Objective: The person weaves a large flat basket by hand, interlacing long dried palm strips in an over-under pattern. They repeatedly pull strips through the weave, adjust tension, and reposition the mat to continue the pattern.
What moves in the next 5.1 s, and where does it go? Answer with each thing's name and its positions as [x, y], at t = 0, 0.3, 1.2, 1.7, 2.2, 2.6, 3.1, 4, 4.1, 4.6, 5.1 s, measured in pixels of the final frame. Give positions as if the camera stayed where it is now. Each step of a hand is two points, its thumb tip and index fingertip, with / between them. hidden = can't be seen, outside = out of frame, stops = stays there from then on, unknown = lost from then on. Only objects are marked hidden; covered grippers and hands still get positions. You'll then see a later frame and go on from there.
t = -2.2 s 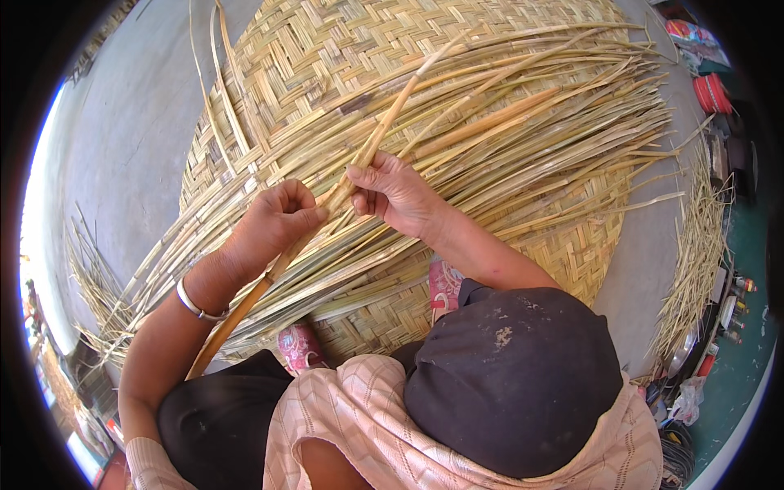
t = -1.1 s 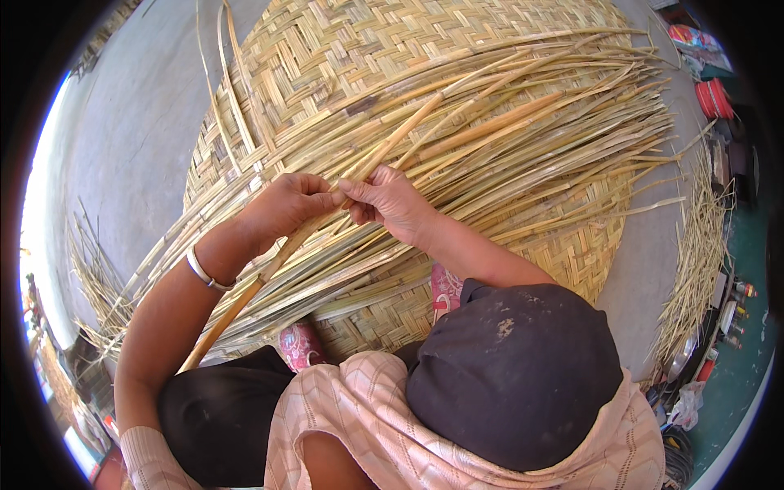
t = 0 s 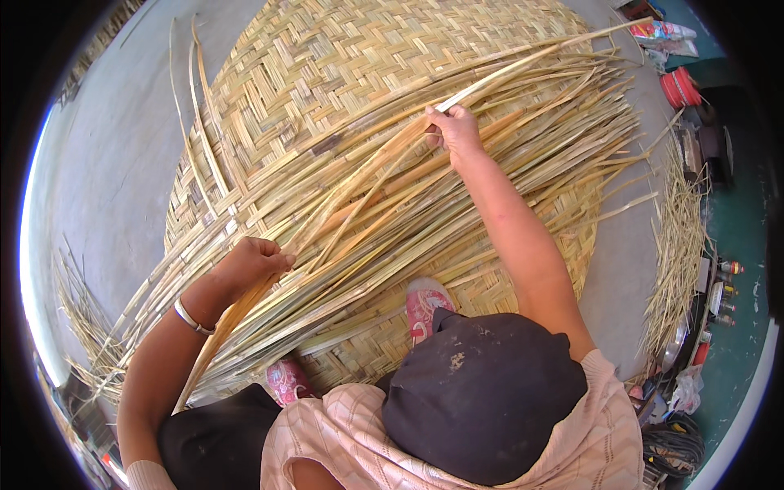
wide orange-tan palm strip: [355, 181] [323, 204] [296, 220] [275, 219] [226, 202] [218, 222] [218, 230] [212, 225] [210, 231] [205, 233] [228, 206]
left hand: [294, 258]/[285, 271] [272, 253]/[267, 269] [293, 242]/[285, 239] [245, 260]/[236, 268] [213, 220]/[203, 225] [189, 232]/[203, 235] [196, 234]/[202, 226] [198, 226]/[203, 230] [189, 227]/[193, 228] [165, 239]/[164, 240] [154, 248]/[154, 251]
right hand: [425, 108]/[430, 113] [477, 84]/[481, 89] [295, 218]/[308, 206] [325, 178]/[341, 170] [236, 196]/[253, 197] [231, 216]/[246, 214] [217, 226]/[228, 227] [213, 226]/[224, 215] [215, 230]/[224, 219] [225, 228]/[234, 215] [272, 190]/[283, 177]

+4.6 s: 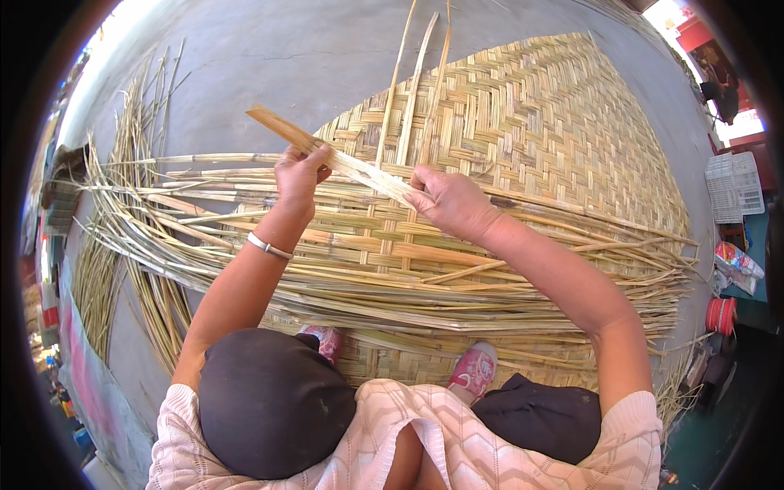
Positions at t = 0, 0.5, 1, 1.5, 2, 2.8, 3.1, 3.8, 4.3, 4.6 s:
wide orange-tan palm strip: [377, 180] [403, 175] [410, 192] [421, 194] [417, 197] [405, 187] [415, 158] [431, 133] [432, 130] [414, 129]
left hand: [326, 145]/[321, 144] [299, 139]/[293, 140] [293, 144]/[295, 148] [389, 172]/[390, 173] [397, 183]/[399, 187] [351, 147]/[352, 149] [404, 101]/[407, 108] [401, 105]/[403, 120] [396, 102]/[406, 115] [402, 104]/[413, 115]
right hand: [410, 197]/[422, 193] [446, 198]/[459, 196] [437, 211]/[445, 207] [421, 190]/[419, 203] [416, 202]/[417, 200] [434, 207]/[422, 199] [435, 204]/[422, 180] [424, 145]/[429, 134] [422, 146]/[424, 135] [411, 141]/[407, 136]

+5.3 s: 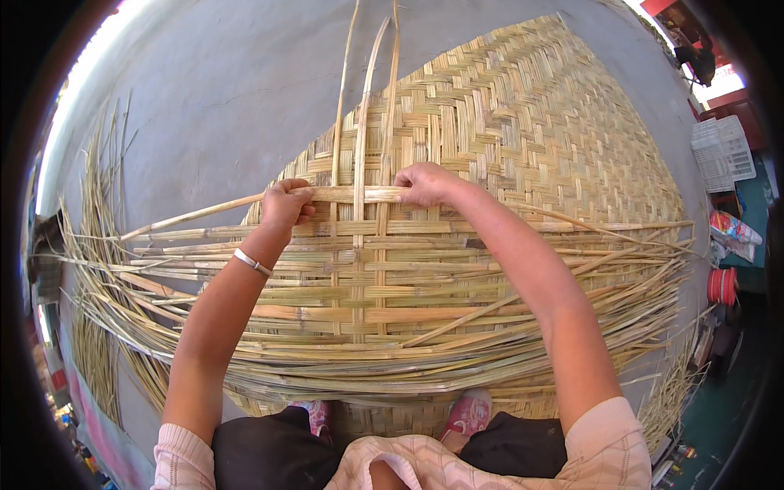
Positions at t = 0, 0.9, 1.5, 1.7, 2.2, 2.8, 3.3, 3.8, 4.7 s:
wide orange-tan palm strip: [374, 194] [373, 196] [373, 212] [373, 213] [378, 212] [396, 208] stops
thin pale yellow-green palm strip: hidden hidden hidden hidden hidden hidden [399, 379] [432, 378] [273, 341]
left hand: [312, 188]/[308, 186] [334, 188]/[318, 187] [327, 207]/[311, 205] [324, 209]/[311, 206] [332, 230]/[344, 213] [311, 355]/[310, 351] [294, 384]/[302, 371] [265, 375]/[266, 367] [124, 354]/[121, 350]
right hand: [397, 200]/[401, 194] [402, 197]/[416, 197] [397, 212]/[409, 209] [396, 212]/[409, 210] [393, 212]/[407, 198] [460, 348]/[465, 337] [466, 376]/[453, 391] [498, 369]/[474, 369] [633, 250]/[622, 240]

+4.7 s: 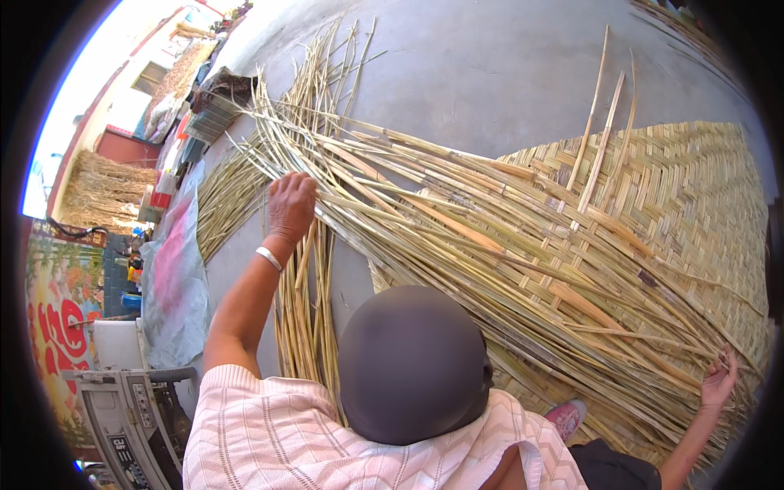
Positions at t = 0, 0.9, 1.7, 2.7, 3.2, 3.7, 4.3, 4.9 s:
thin pale yellow-green palm strip: [490, 251] hidden [650, 272] [597, 171] [560, 145] [576, 132] [653, 165] [678, 225]
right hand: [731, 355]/[727, 344] [707, 358]/[704, 347] [721, 341]/[717, 339] [675, 92]/[682, 82] [618, 173]/[608, 181] [615, 146]/[604, 146] [725, 170]/[722, 169] [767, 271]/[763, 270]

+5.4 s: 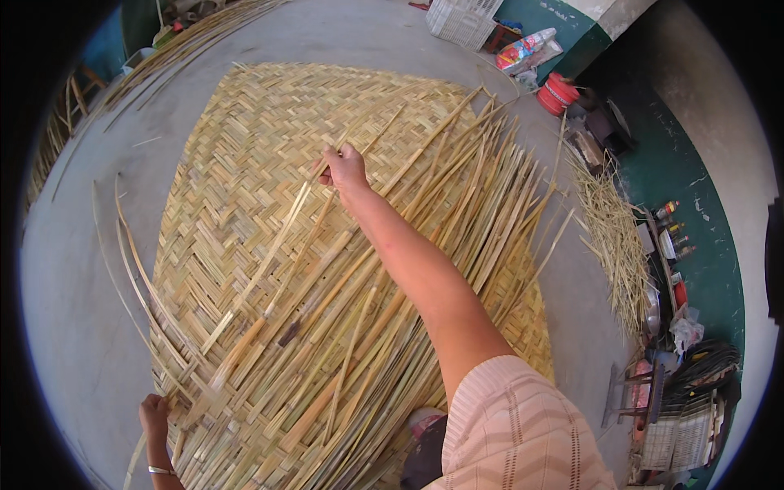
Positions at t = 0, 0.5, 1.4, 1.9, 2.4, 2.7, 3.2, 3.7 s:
thin pale yellow-green palm strip: [251, 282] [240, 285] [206, 344] [218, 361] [221, 362] [217, 361] stops
left hand: [162, 399]/[163, 404] [162, 401]/[164, 406] [175, 391]/[176, 393] [185, 400]/[184, 400] [216, 405]/[194, 387] [218, 403]/[196, 384] [311, 487]/[306, 484] [327, 486]/[325, 484]
right hand: [329, 151]/[328, 158] [336, 167]/[328, 174] [221, 313]/[231, 306] [233, 336]/[248, 327] [238, 337]/[249, 326] [229, 333]/[232, 320] [390, 409]/[399, 404] [421, 371]/[423, 382]

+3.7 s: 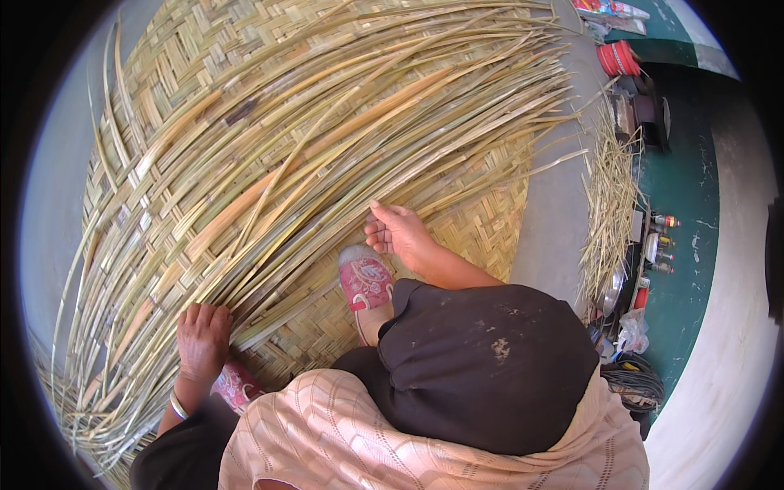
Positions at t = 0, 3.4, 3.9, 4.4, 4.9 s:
long golden split palm strip: [349, 224] hidden hidden [70, 160] [77, 210]
right hand: [373, 202]/[372, 219] outside unknown

